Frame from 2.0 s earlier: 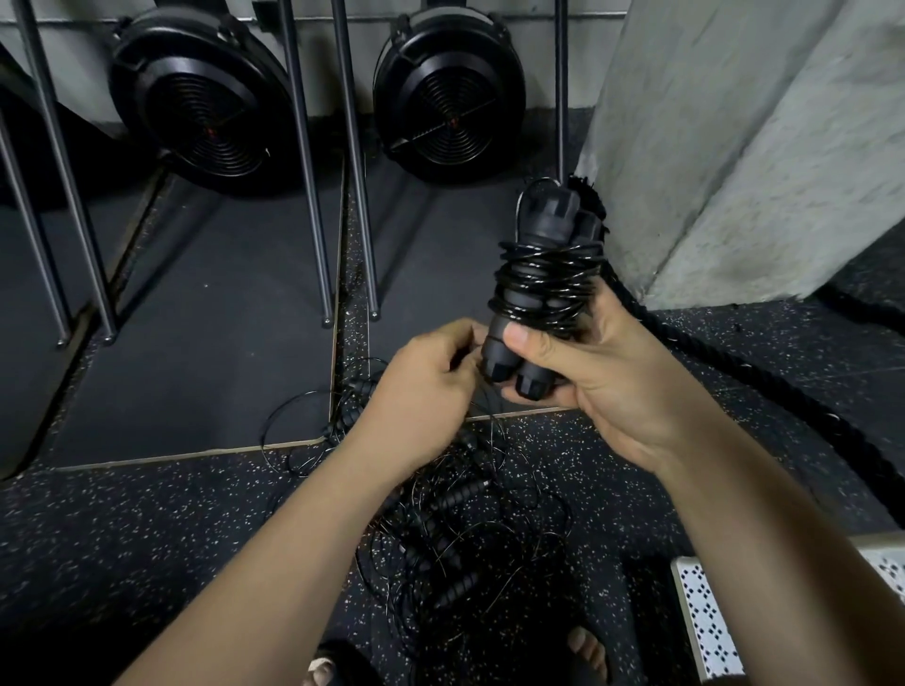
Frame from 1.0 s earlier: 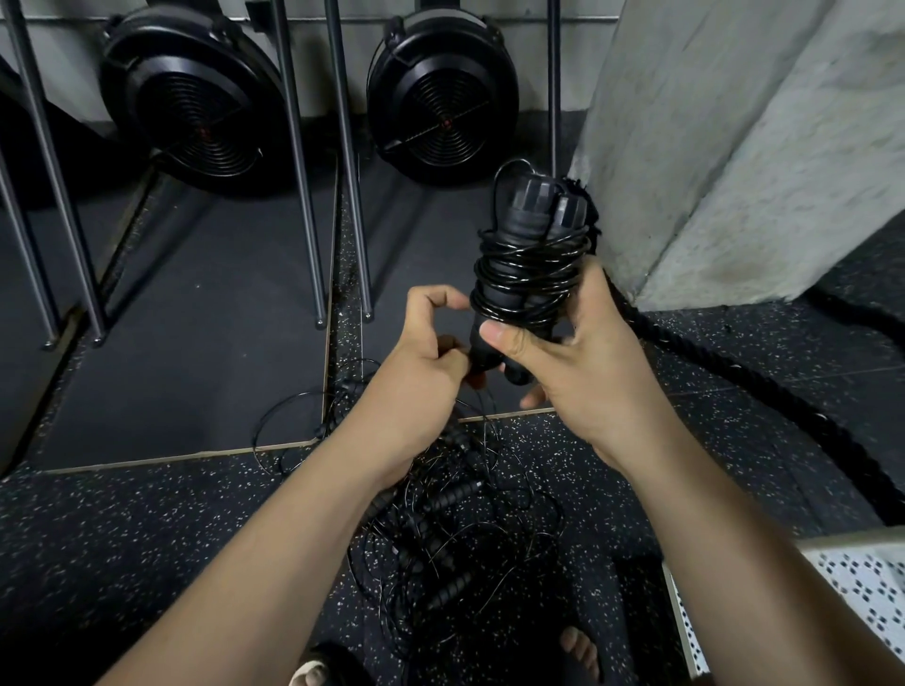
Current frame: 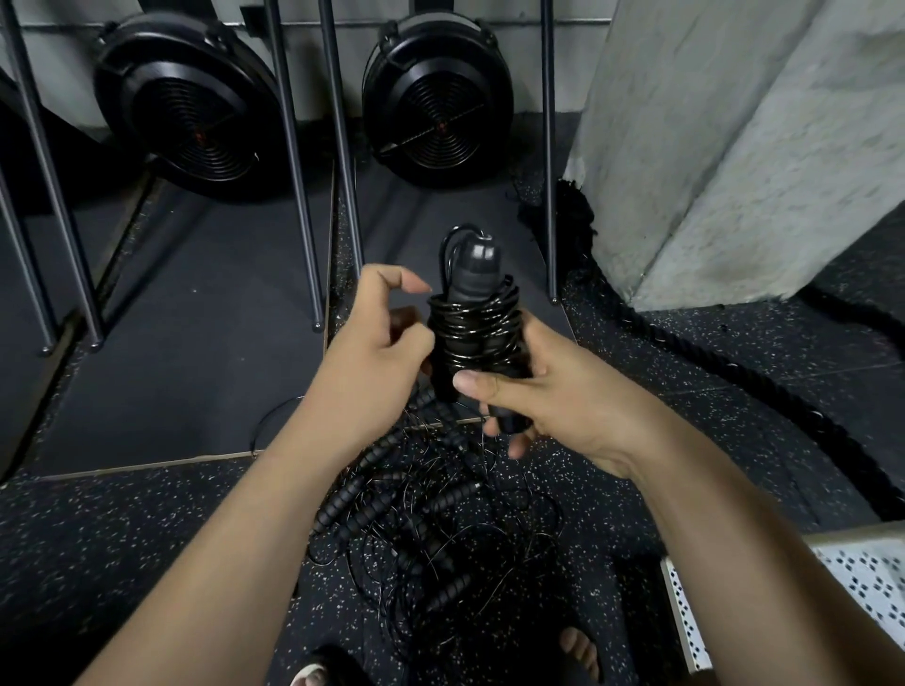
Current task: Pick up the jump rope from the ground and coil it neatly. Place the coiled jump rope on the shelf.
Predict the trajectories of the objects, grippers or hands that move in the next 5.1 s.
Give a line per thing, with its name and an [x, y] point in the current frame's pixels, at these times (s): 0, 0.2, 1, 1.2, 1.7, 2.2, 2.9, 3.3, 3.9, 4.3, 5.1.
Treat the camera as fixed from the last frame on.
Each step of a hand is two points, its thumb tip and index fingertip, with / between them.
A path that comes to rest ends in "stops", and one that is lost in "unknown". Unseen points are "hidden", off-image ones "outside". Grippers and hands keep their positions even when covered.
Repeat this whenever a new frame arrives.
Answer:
black jump rope with foam handles: [478, 328] [479, 322] [420, 340] [414, 340] [459, 362] [672, 371] hidden hidden hidden outside outside
left hand: [422, 330]/[427, 291] [429, 321]/[450, 296] [396, 258]/[422, 295] [382, 249]/[420, 291] [416, 267]/[453, 300] [707, 540]/[615, 234] unknown
right hand: [459, 384]/[467, 326] [460, 367]/[471, 334] [451, 368]/[433, 408] [452, 363]/[429, 420] [455, 336]/[443, 343] [685, 323]/[628, 322] outside unknown

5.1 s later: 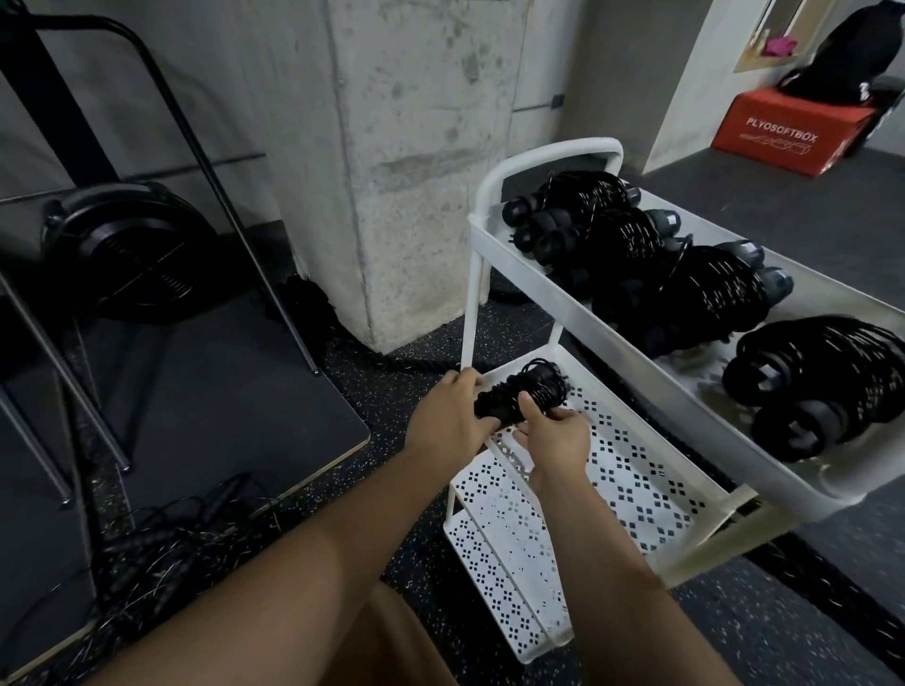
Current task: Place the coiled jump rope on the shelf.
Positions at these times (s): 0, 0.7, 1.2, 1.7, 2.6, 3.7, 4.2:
black jump rope with foam handles: hidden hidden hidden [295, 636] [238, 515] [107, 482] [113, 415]
left hand: [498, 419]/[483, 382] [295, 533]/[297, 527] [285, 638]/[289, 625] [282, 671]/[269, 658] [231, 547]/[237, 525] [42, 438]/[71, 445] [51, 444]/[104, 460]
right hand: [519, 391]/[540, 409] [365, 487]/[370, 484] [350, 584]/[351, 580] [314, 625]/[316, 617] [224, 517]/[236, 509] [89, 528]/[97, 504] [61, 439]/[74, 432]

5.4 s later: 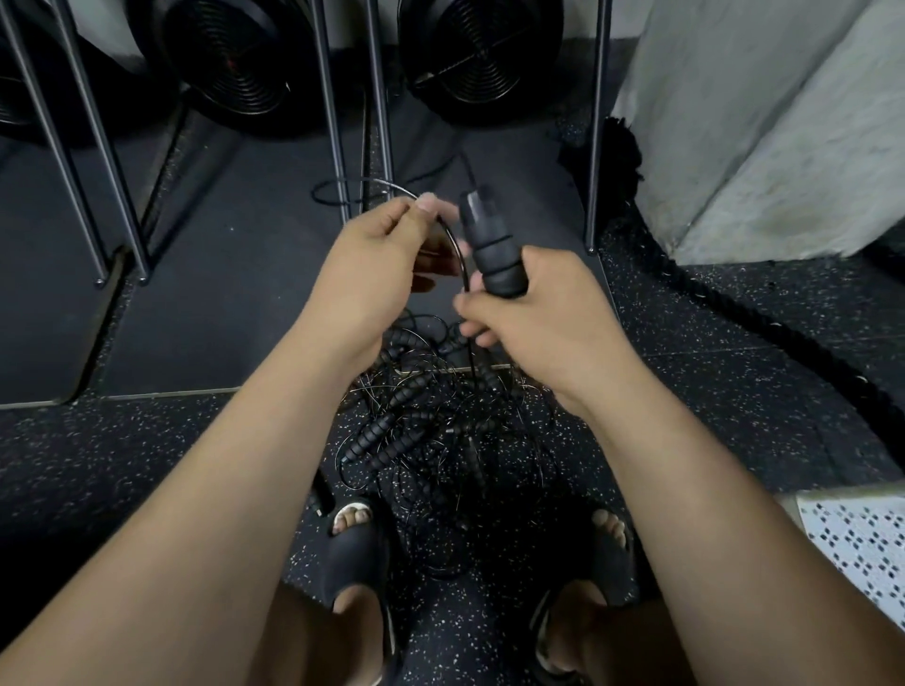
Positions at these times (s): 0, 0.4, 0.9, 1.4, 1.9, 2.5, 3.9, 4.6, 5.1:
black jump rope with foam handles: [492, 269] [624, 193] [519, 279] [565, 228] [622, 202] [514, 255] [538, 277] [513, 261] [556, 231]
left hand: [428, 211]/[457, 230] [522, 319]/[529, 325] [484, 247]/[480, 277] [466, 252]/[507, 241] [517, 310]/[513, 326] [468, 216]/[475, 241] [504, 265]/[496, 287] [477, 201]/[478, 232] [491, 281]/[518, 266]
right hand: [466, 306]/[474, 301] [558, 193]/[566, 193] [497, 318]/[497, 300] [511, 245]/[525, 235] [558, 206]/[560, 194] [484, 291]/[498, 283] [515, 303]/[518, 288] [478, 271]/[496, 272] [523, 241]/[531, 237]

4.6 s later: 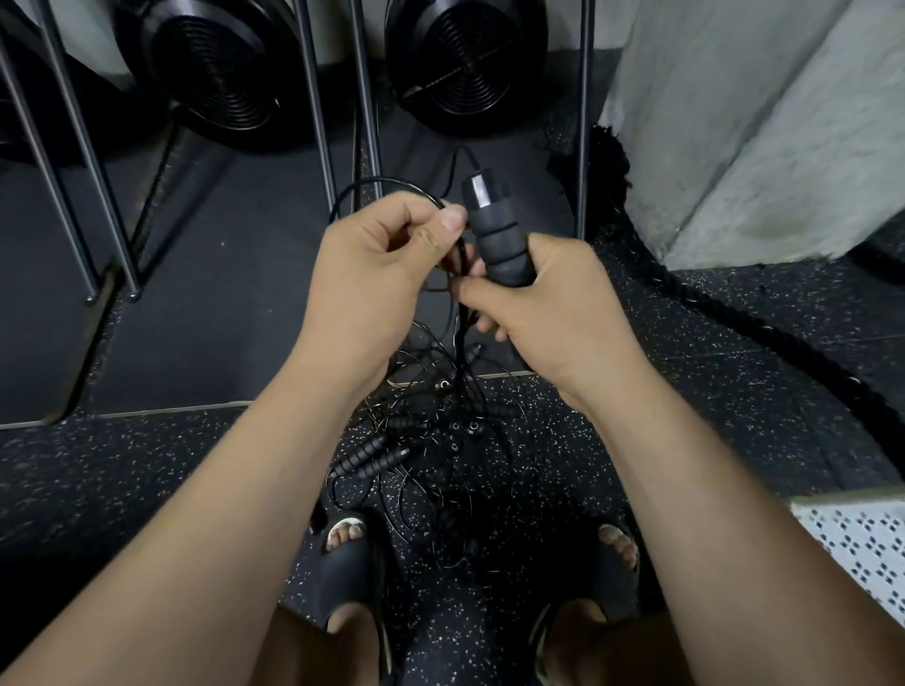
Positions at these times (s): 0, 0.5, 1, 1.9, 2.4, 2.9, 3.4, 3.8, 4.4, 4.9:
black jump rope with foam handles: [492, 276] [534, 245] [567, 222] [535, 243] [616, 236] [533, 295] [527, 289] [547, 273] [538, 288] [535, 292]
left hand: [453, 217]/[455, 249] [472, 296]/[498, 281] [499, 304]/[496, 313] [491, 324]/[487, 317] [493, 335]/[495, 353] [510, 312]/[503, 333] [488, 301]/[491, 275] [455, 297]/[509, 283] [491, 309]/[460, 306] [460, 313]/[478, 305]
right hand: [457, 287]/[475, 287] [501, 256]/[508, 252] [519, 220]/[532, 217] [496, 241]/[512, 253] [615, 119]/[617, 137] [508, 248]/[525, 266] [513, 254]/[519, 260] [542, 222]/[557, 224] [561, 208]/[579, 213] [548, 205]/[570, 210]

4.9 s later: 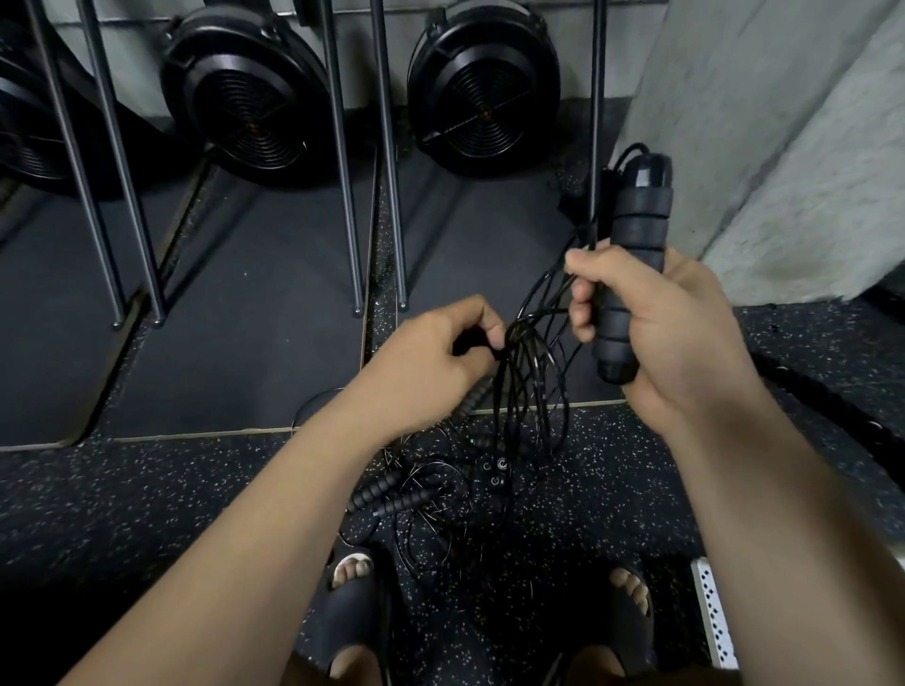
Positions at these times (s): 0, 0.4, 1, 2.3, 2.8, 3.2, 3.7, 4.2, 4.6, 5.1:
black jump rope with foam handles: [554, 339] [555, 339] [547, 336] [530, 330] [533, 342] [534, 343] [531, 340] [528, 331] [527, 340] [530, 341]
left hand: [481, 356]/[498, 349] [515, 366]/[502, 341] [493, 344]/[493, 341] [489, 301]/[492, 322] [508, 325]/[505, 329] [488, 357]/[507, 332] [508, 364]/[474, 324] [496, 335]/[442, 309] [499, 342]/[464, 353] [491, 344]/[462, 342]
right hand: [569, 260]/[590, 266] [579, 254]/[586, 262] [563, 288]/[578, 299] [553, 289]/[572, 302] [555, 310]/[578, 320] [562, 308]/[584, 317] [544, 303]/[564, 315] [544, 299]/[558, 310] [540, 298]/[560, 314] [545, 300]/[569, 318]

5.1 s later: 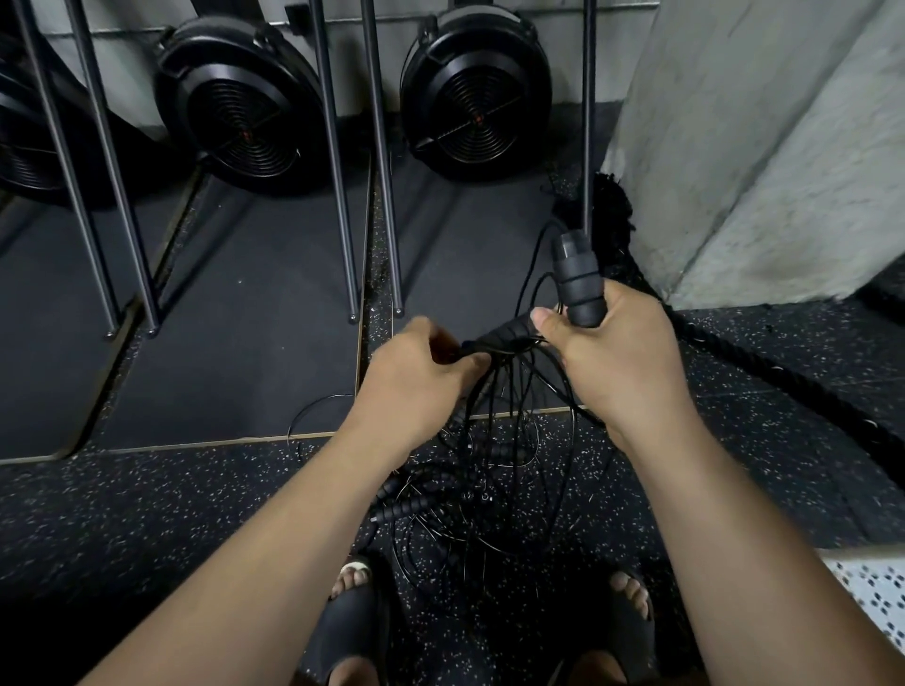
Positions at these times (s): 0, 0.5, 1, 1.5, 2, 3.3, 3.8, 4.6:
left hand: [485, 350]/[455, 348] [483, 370]/[461, 365] [506, 360]/[469, 368] [477, 356]/[486, 333] [495, 382]/[479, 363] [479, 363]/[460, 345] [491, 375]/[507, 315] [506, 332]/[521, 314]
right hand: [537, 306]/[562, 323] [552, 320]/[575, 330] [531, 303]/[554, 315] [530, 306]/[555, 318] [511, 321]/[533, 328] [530, 289]/[552, 307] [544, 286]/[564, 300] [499, 314]/[522, 320]

